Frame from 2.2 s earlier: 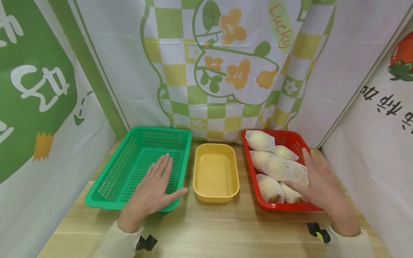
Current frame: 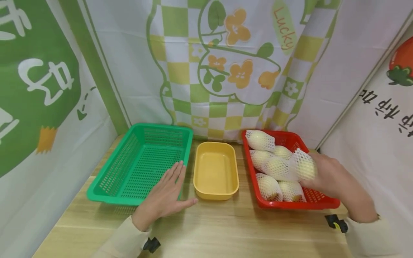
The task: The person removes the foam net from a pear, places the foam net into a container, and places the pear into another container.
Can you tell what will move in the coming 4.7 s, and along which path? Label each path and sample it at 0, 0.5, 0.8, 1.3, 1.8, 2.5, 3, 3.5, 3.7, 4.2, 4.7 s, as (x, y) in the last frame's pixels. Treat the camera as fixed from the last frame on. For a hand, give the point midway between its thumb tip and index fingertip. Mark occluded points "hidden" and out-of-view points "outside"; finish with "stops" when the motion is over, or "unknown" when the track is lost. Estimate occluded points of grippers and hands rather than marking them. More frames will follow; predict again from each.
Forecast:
yellow pear: (306, 168) (272, 173) (247, 193) (219, 221) (216, 222) (222, 225) stops
white foam net: (303, 166) (270, 171) (244, 192) (216, 220) (213, 222) (220, 225) (221, 224) stops
right hand: (291, 168) (261, 171) (238, 190) (215, 219) (210, 219) (216, 221) (216, 219) (215, 219) stops

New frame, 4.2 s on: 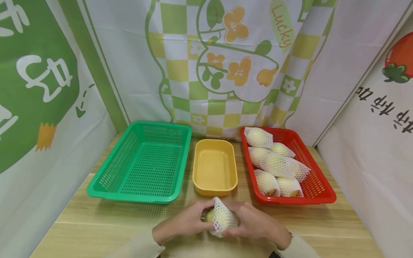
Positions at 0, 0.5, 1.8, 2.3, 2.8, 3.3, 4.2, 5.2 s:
yellow pear: (220, 219) (219, 219) (207, 219) (203, 218) (198, 218) stops
white foam net: (224, 218) (223, 219) (217, 222) (216, 221) (226, 214) (227, 184) (213, 177) (214, 173)
left hand: (214, 216) (211, 217) (204, 215) (202, 214) (197, 213) stops
right hand: (212, 216) (212, 216) (205, 219) (209, 217) (222, 211) (222, 182) (210, 175) (209, 159)

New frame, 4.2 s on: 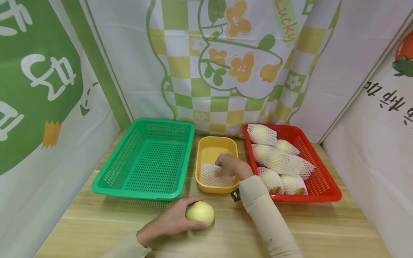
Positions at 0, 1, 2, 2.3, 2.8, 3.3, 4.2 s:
yellow pear: (201, 214) (200, 214) (202, 215) (202, 219) (178, 184) (168, 175) (169, 183)
left hand: (199, 208) (199, 208) (201, 211) (201, 216) (178, 184) (163, 180) (167, 186)
right hand: (213, 172) (212, 156) (239, 178) stops

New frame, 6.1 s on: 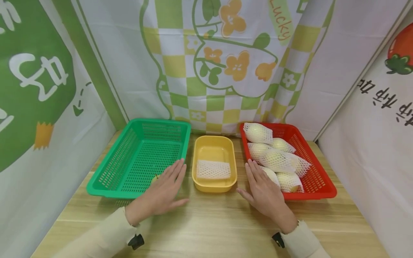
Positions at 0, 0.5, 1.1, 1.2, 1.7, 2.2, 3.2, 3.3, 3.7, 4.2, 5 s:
yellow pear: (276, 160) (276, 160) (276, 159) (274, 158) (272, 159) (272, 159) (260, 150) (255, 154) (232, 180) (219, 206) (223, 211)
white foam net: (278, 161) (278, 161) (276, 159) (274, 158) (270, 159) (270, 159) (258, 150) (253, 154) (229, 180) (217, 207) (221, 211)
right hand: (236, 176) (243, 168) (264, 153) (263, 154) (264, 158) (264, 160) (252, 150) (246, 154) (225, 177) (212, 203) (215, 206)

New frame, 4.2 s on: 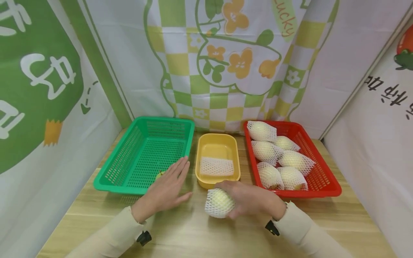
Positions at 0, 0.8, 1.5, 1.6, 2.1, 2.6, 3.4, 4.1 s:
yellow pear: (221, 203) (225, 207) (228, 204) (228, 204) (224, 204) (216, 210) (200, 211) (201, 212)
white foam net: (219, 204) (223, 208) (227, 204) (227, 204) (225, 205) (221, 211) (226, 209) (229, 170)
left hand: (186, 177) (195, 187) (211, 198) (214, 200) (216, 202) (210, 208) (199, 209) (196, 210)
right hand: (215, 199) (218, 203) (224, 200) (223, 200) (219, 200) (218, 207) (224, 204) (228, 168)

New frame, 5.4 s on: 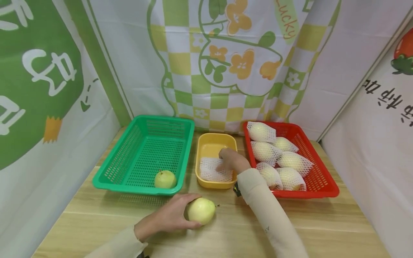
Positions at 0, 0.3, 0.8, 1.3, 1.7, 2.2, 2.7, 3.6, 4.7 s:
yellow pear: (202, 211) (202, 210) (202, 210) (201, 214) (201, 215) (198, 211) (171, 177) (145, 171) (146, 179)
left hand: (197, 209) (197, 208) (197, 209) (198, 211) (198, 212) (197, 209) (171, 175) (144, 168) (149, 168)
right hand: (213, 164) (213, 158) (219, 153) (238, 167) (241, 174) stops

